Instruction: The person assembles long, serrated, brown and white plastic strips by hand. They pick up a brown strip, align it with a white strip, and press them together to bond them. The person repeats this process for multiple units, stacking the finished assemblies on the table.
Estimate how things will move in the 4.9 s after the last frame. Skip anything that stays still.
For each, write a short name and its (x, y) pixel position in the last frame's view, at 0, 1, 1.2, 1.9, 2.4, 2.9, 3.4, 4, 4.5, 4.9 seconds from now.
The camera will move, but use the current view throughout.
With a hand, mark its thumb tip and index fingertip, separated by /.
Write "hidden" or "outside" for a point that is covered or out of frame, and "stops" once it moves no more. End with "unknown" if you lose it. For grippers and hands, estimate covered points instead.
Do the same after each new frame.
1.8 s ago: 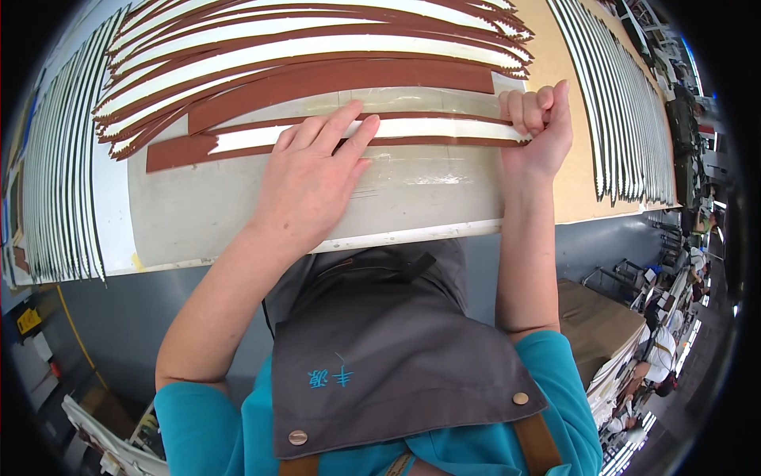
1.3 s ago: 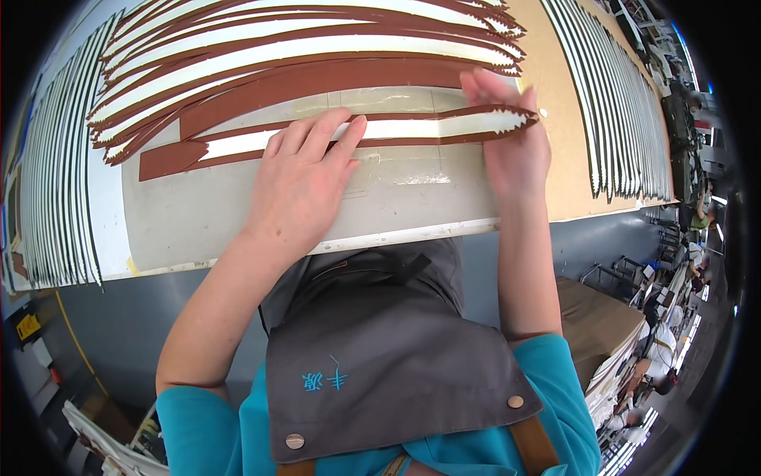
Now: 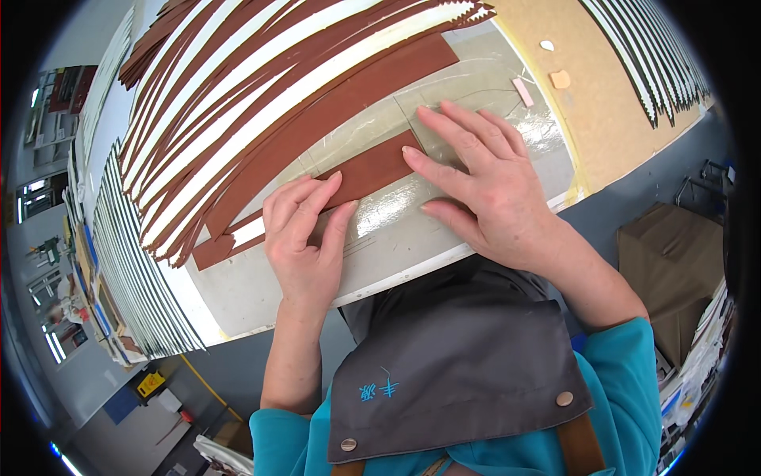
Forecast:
brown strip with white core and folded ends: (312, 194) (305, 199) (304, 200) (300, 198) (304, 198) (299, 201) (288, 197) (299, 188) (303, 195) (293, 203)
left hand: (346, 208)/(337, 178) (338, 193)/(339, 174) (341, 194)/(342, 174) (342, 198)/(340, 182) (340, 201)/(336, 190) (344, 207)/(350, 169) (377, 203)/(357, 163) (375, 190)/(362, 161) (361, 177)/(339, 163) (344, 198)/(343, 180)
right hand: (439, 204)/(416, 157) (444, 188)/(419, 146) (446, 190)/(420, 151) (454, 183)/(421, 144) (445, 193)/(418, 142) (455, 185)/(422, 135) (435, 198)/(382, 145) (456, 168)/(416, 129) (426, 138)/(419, 117) (435, 172)/(417, 151)

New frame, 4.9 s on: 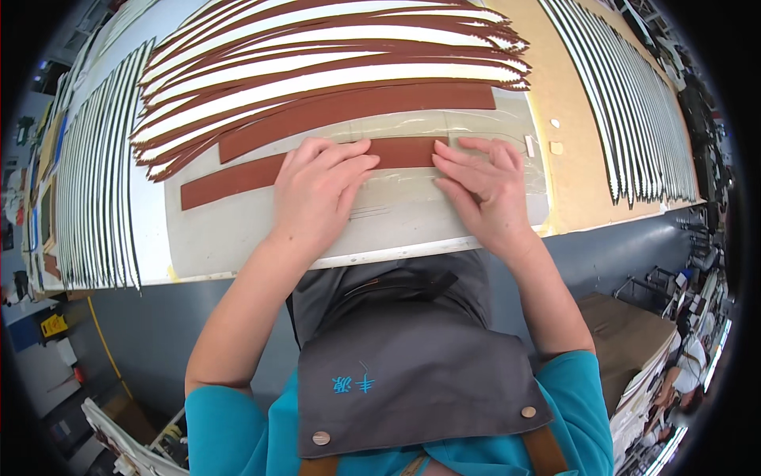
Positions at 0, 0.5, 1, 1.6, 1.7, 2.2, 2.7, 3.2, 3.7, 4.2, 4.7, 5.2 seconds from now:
brown strip with white core and folded ends: (315, 162) (319, 165) (315, 166) (303, 167) (302, 169) (334, 160) (319, 151) (323, 152) (296, 166) (321, 160) (323, 158) (312, 163)
left hand: (362, 176)/(370, 159) (358, 177)/(372, 160) (358, 182)/(374, 160) (351, 195)/(361, 159) (352, 193)/(362, 158) (338, 189)/(354, 155) (329, 170)/(342, 147) (332, 166)/(355, 145) (341, 159)/(368, 142) (334, 169)/(362, 153) (326, 188)/(337, 153) (346, 178)/(357, 152)
right hand: (444, 184)/(440, 161) (441, 189)/(444, 154) (444, 187)/(443, 152) (432, 199)/(424, 148) (430, 200)/(422, 149) (409, 205)/(408, 155) (368, 201)/(370, 146) (391, 190)/(391, 138) (424, 190)/(419, 138) (413, 195)/(413, 147) (392, 197)/(392, 149) (439, 200)/(438, 150)

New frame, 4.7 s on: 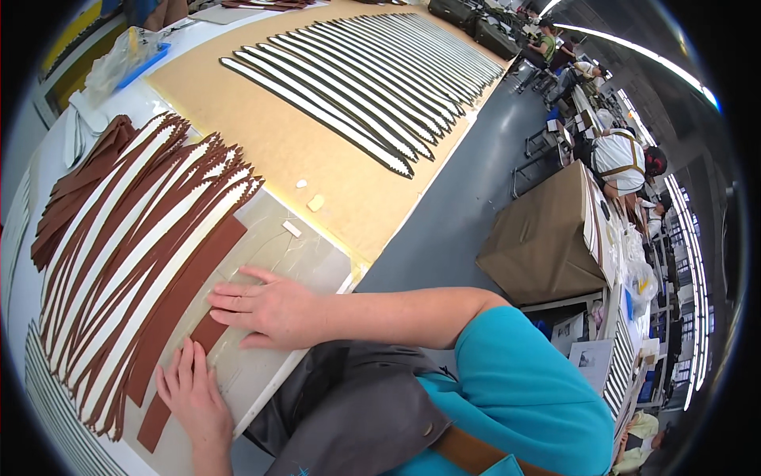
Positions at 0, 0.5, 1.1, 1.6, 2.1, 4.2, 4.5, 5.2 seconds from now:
small orange rubber piece: (315, 203) (315, 203) (315, 203) (315, 203) (315, 203) (254, 230) (191, 333) (199, 307)
left hand: (207, 374)/(192, 346) (208, 362)/(198, 340) (209, 360)/(203, 345) (208, 362)/(201, 345) (205, 363)/(200, 345) (220, 372)/(195, 346) (224, 370)/(198, 345) (234, 364)/(201, 342)
right hand: (245, 347)/(217, 315) (271, 324)/(237, 295) (276, 326)/(241, 295) (275, 328)/(243, 297) (274, 328)/(240, 295) (259, 237)/(261, 226) (189, 339)/(190, 331) (192, 315)/(195, 307)

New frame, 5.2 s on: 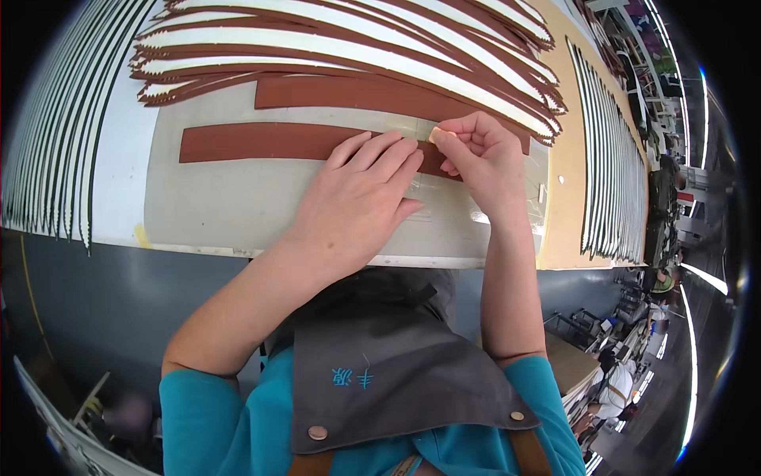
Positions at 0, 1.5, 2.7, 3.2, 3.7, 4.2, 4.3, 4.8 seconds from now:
small orange rubber piece: (436, 134) (448, 159) (451, 154) (436, 143) (439, 142) (505, 199) stops
left hand: (411, 204)/(416, 156) (411, 198)/(420, 155) (405, 191)/(418, 154) (408, 195)/(422, 154) (412, 196)/(423, 159) (380, 171)/(391, 144) (330, 146)/(339, 118) (187, 165)/(173, 136)
right hand: (434, 133)/(439, 132) (450, 155)/(455, 156) (452, 148)/(459, 152) (438, 138)/(443, 141) (440, 138)/(446, 141) (504, 195)/(504, 192) (502, 203)/(504, 195) (458, 167)/(476, 150)

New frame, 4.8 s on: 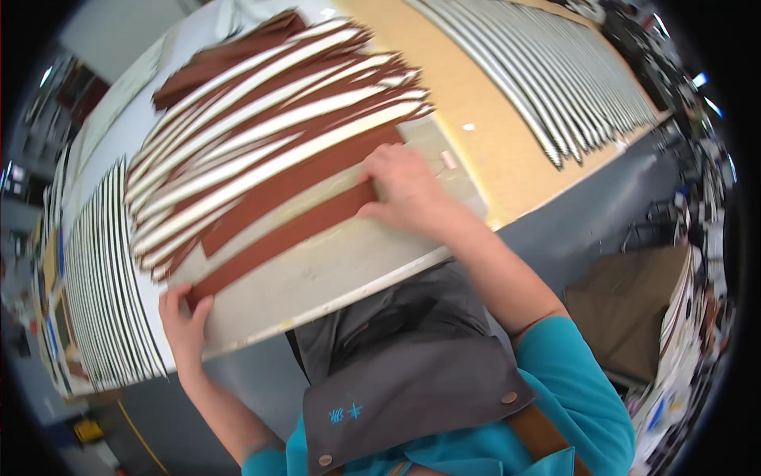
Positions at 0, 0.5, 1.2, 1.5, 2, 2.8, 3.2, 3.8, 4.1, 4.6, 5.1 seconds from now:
brown strip with white core and folded ends: (283, 238) (327, 186) (331, 212) (294, 183) (304, 179) stops
brown and white strip with serrated tips: (274, 167) (274, 167) (274, 167) (274, 167) (274, 167) (277, 167) (282, 158) (282, 161) (276, 168) (278, 171) (257, 174)
left hand: (205, 304)/(187, 290) (206, 243)/(201, 233) (216, 269)/(210, 251) (191, 243)/(187, 231) (242, 235)/(235, 218) (232, 204)/(214, 184) (225, 198)/(209, 182) (223, 203)/(208, 193) (227, 201)/(216, 192) (225, 210)/(216, 203) (176, 217)/(172, 217)
right hand: (367, 201)/(368, 178) (441, 175)/(440, 174) (462, 163)/(463, 165) (406, 130)/(408, 123) (395, 134)/(407, 118) (408, 124)/(409, 112) (400, 128)/(402, 112) (404, 126)/(408, 104) (411, 123)/(413, 97) (409, 122)/(411, 92) (413, 119)/(412, 100)

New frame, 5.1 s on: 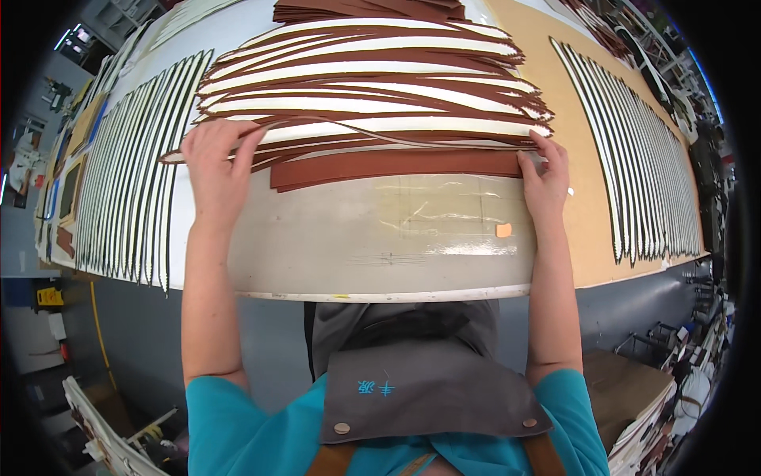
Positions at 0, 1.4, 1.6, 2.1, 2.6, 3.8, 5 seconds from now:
brown and white strip with serrated tips: (357, 130) (387, 213) (391, 208) (398, 210) (407, 210) (399, 205) (388, 204)
left hand: (259, 133)/(253, 131) (412, 252)/(427, 219) (416, 249)/(428, 214) (417, 252)/(427, 217) (412, 252)/(424, 218) (441, 222)/(454, 201) (445, 221)/(463, 209)
right hand: (520, 153)/(527, 135) (487, 279)/(498, 240) (490, 276)/(501, 241) (510, 245)/(534, 212) (506, 248)/(529, 216) (514, 241)/(530, 213) (525, 226)/(537, 202)

